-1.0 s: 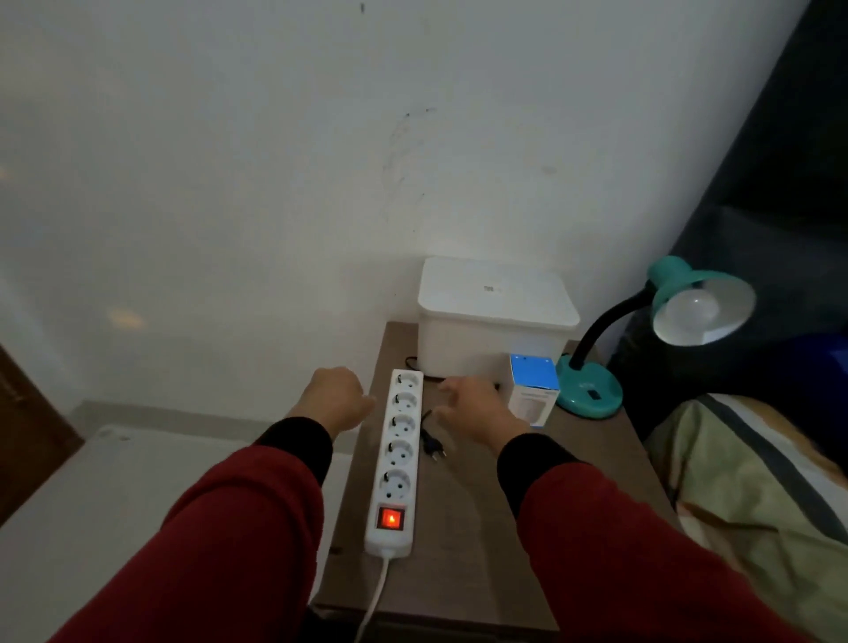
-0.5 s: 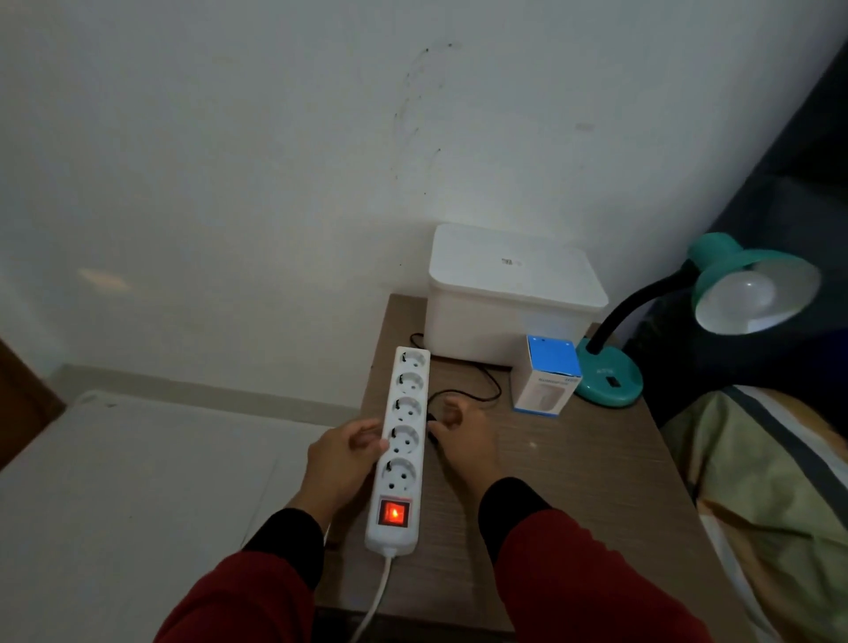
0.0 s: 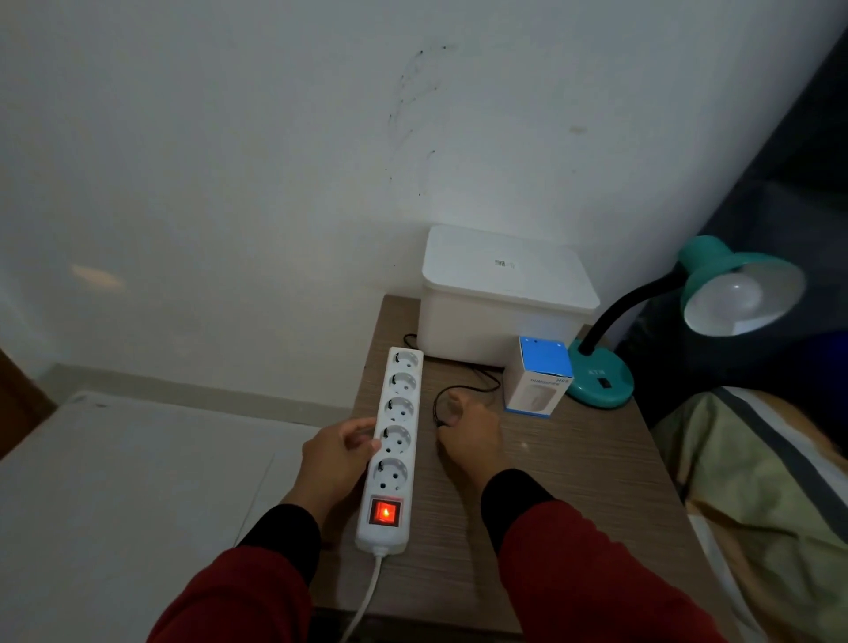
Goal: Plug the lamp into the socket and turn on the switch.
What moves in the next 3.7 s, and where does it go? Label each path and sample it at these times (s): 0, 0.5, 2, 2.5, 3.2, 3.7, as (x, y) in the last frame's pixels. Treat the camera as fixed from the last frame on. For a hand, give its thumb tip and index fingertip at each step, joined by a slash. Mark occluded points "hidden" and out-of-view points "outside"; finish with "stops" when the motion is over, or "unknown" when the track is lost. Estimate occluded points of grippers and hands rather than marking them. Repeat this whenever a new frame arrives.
black lamp plug: (443, 432) (424, 397) (397, 410) stops
left hand: (381, 438)/(379, 415) (381, 437)/(380, 414) (379, 436)/(381, 412) (354, 402)/(349, 398) (551, 347)/(538, 343) (619, 388)/(600, 375)
right hand: (445, 423)/(452, 388) (431, 388)/(417, 361) (402, 400)/(392, 394) (452, 408)/(462, 393) (638, 379)/(641, 360) (641, 399)/(634, 391)

